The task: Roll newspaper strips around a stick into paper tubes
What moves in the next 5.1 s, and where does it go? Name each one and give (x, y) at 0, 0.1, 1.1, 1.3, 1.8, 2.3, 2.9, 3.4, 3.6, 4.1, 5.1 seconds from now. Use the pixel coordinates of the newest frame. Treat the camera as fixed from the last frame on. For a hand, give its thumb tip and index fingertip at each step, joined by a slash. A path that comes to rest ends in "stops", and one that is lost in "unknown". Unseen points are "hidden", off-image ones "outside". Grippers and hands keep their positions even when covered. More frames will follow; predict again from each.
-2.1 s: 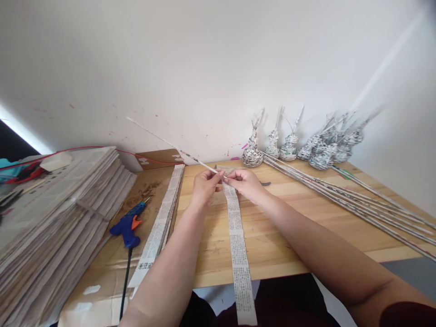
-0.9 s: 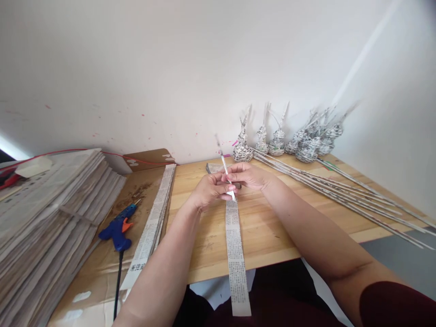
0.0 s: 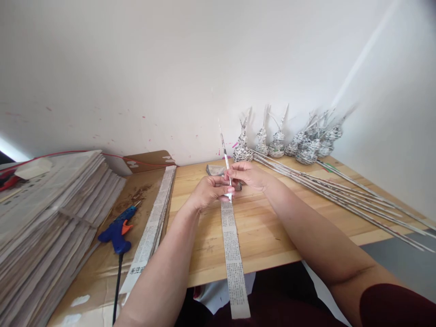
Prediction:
rolled newspaper tube: (225, 158) (225, 161) (224, 158) (232, 146) (259, 147) (259, 158) (264, 160) (266, 163) (265, 165) (257, 168) (239, 175)
left hand: (238, 189)/(236, 187) (237, 188)/(234, 187) (237, 188)/(235, 187) (234, 188)/(229, 187) (208, 195)/(205, 190) (194, 167)/(193, 176) (223, 182)/(225, 184) (221, 180)/(222, 178) (215, 176)/(217, 178) (212, 176)/(212, 175) (206, 174)/(205, 175)
right hand: (227, 173)/(227, 180) (225, 173)/(227, 178) (225, 181)/(225, 180) (224, 182)/(224, 179) (230, 171)/(232, 170) (222, 172)/(226, 171) (219, 170)/(224, 170) (216, 171)/(221, 172) (213, 175)/(217, 174) (214, 176)/(217, 174) unknown

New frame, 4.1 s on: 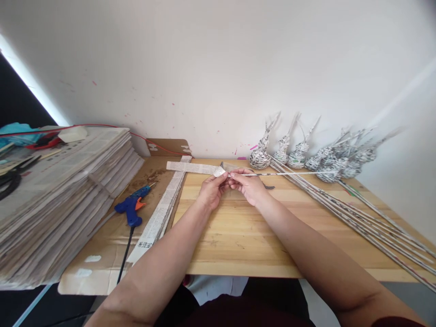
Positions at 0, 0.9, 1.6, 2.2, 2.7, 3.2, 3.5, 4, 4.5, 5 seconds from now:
rolled newspaper tube: (276, 174) (255, 178) (262, 175) (270, 187) (279, 198) (278, 200) (277, 203) (278, 203) (279, 207) (279, 203)
left hand: (228, 173)/(228, 173) (222, 170)/(220, 171) (221, 168)/(220, 169) (228, 174)/(226, 174) stops

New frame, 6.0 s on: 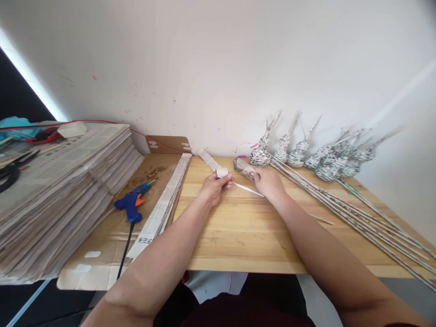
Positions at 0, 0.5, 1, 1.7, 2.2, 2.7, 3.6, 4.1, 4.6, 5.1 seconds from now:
rolled newspaper tube: (262, 195) (284, 201) (287, 203) (289, 204) (283, 201) (283, 199) (291, 214) (297, 214) (293, 208) (297, 213)
right hand: (252, 174)/(253, 177) (242, 175)/(242, 170) (237, 181)/(240, 186) (237, 182)/(238, 187) stops

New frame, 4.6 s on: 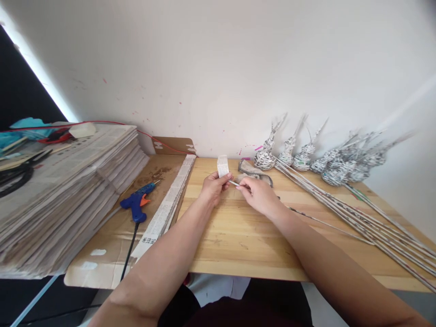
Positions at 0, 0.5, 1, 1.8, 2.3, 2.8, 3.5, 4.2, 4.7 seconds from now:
rolled newspaper tube: (298, 213) (302, 218) (302, 217) (307, 220) (309, 224) (311, 221) (312, 216) (312, 219) (303, 212)
left hand: (234, 174)/(229, 174) (233, 173)/(229, 174) (233, 173)/(229, 174) (232, 172)/(230, 173) (230, 170)/(229, 173) (230, 170)/(229, 172) (229, 170)/(229, 172) (231, 171)/(231, 168) (229, 170)/(226, 162)
right hand: (238, 187)/(241, 191) (239, 186)/(241, 192) (238, 187)/(241, 191) (239, 185)/(241, 191) (239, 186)/(240, 190) (239, 185)/(239, 188) (240, 183)/(242, 191) (238, 173)/(237, 169) (221, 169)/(221, 170)

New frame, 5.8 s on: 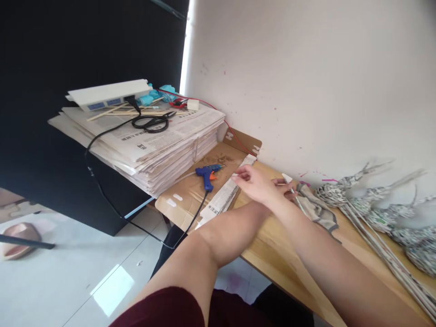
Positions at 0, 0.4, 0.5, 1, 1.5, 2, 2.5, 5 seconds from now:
rolled newspaper tube: (317, 224) (314, 231) (313, 231) (321, 242) (369, 270) (370, 269) (371, 269) (363, 270)
blue hot glue gun: (207, 174) (208, 172) (212, 170) (331, 171) (319, 189) (316, 189) (318, 189) (213, 174)
left hand: (286, 179)/(290, 182) (295, 184)/(292, 183) (295, 184)/(292, 183) (294, 180)/(290, 178) (298, 181)/(291, 176) (301, 182)/(291, 177) (302, 183)/(292, 178) (295, 179)/(288, 175)
right hand: (234, 176)/(236, 174) (203, 181)/(213, 172) (209, 176)/(215, 172) (317, 172)/(299, 171) (315, 191)/(305, 193) (313, 192)/(301, 192) (313, 191)/(302, 195) (265, 182)/(263, 171)

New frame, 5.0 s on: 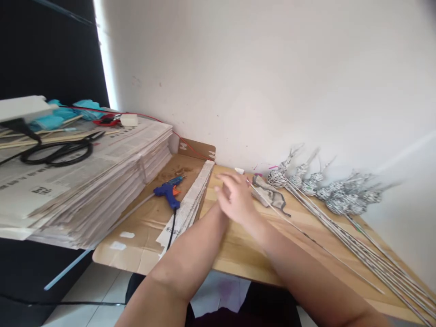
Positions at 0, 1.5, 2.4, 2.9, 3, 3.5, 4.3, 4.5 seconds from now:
rolled newspaper tube: (303, 233) (323, 240) (321, 235) (327, 238) (326, 238) (321, 235) stops
left hand: (245, 175)/(240, 172) (255, 178)/(250, 177) (247, 173)/(243, 169) (222, 167)/(223, 166) (224, 167)/(220, 166) (246, 173)/(242, 168) (232, 164)/(241, 169) (237, 164)/(245, 169)
right hand: (218, 187)/(215, 177) (260, 188)/(258, 193) (261, 187)/(259, 189) (268, 182)/(266, 185) (266, 183)/(264, 185) (258, 189)/(257, 191) stops

